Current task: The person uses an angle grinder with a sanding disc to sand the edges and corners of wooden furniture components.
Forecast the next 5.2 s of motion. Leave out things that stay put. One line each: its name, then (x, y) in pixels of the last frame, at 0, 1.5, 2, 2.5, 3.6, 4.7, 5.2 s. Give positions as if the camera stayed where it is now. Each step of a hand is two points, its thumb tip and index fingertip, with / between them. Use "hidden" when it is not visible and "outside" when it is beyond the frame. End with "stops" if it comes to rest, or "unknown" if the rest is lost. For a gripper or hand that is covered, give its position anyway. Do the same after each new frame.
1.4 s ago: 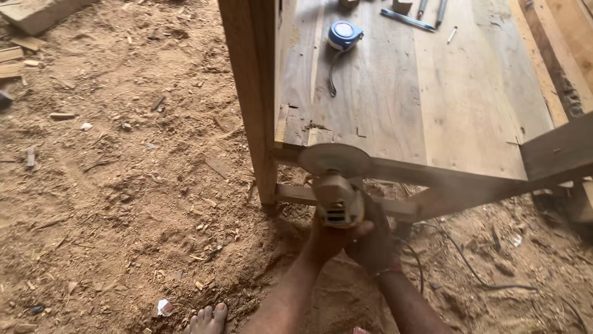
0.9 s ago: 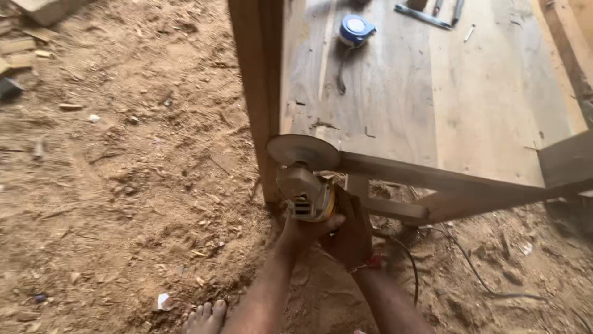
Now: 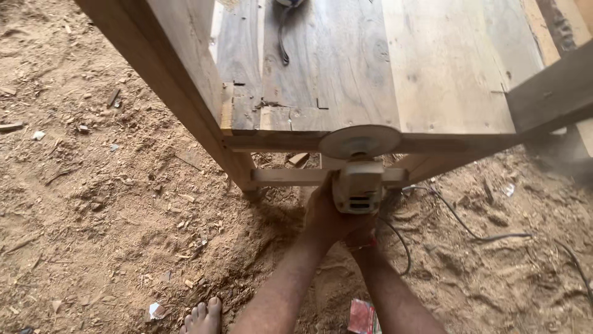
yellow angle grinder with sanding disc: (358, 192) (374, 182) (403, 178) (402, 174) (533, 149) (368, 179) (414, 198)
left hand: (377, 213)/(348, 171) (347, 206)/(363, 163) (366, 199)/(394, 161) (364, 198)/(390, 162) (455, 183)/(522, 128) (326, 207)/(360, 161) (372, 211)/(409, 173)
right hand: (326, 198)/(337, 179) (365, 179)/(369, 175) (408, 174)/(408, 166) (402, 177)/(401, 165) (545, 150)/(527, 132) (376, 179)/(370, 161) (434, 197)/(405, 182)

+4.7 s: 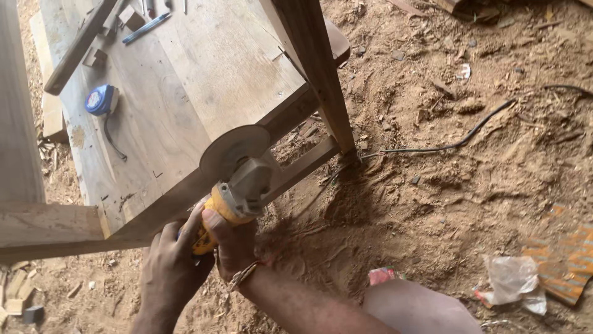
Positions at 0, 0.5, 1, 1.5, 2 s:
yellow angle grinder with sanding disc: (228, 205) (291, 189) (345, 201) (319, 205) (306, 193)
left hand: (217, 246)/(206, 198) (259, 224)/(259, 177) (175, 200)/(175, 160) (153, 210)/(152, 186) (275, 212)/(277, 181)
right hand: (214, 210)/(223, 189) (301, 179)/(293, 173) (364, 181)/(354, 174) (334, 187)/(336, 179) (312, 188)/(309, 175)

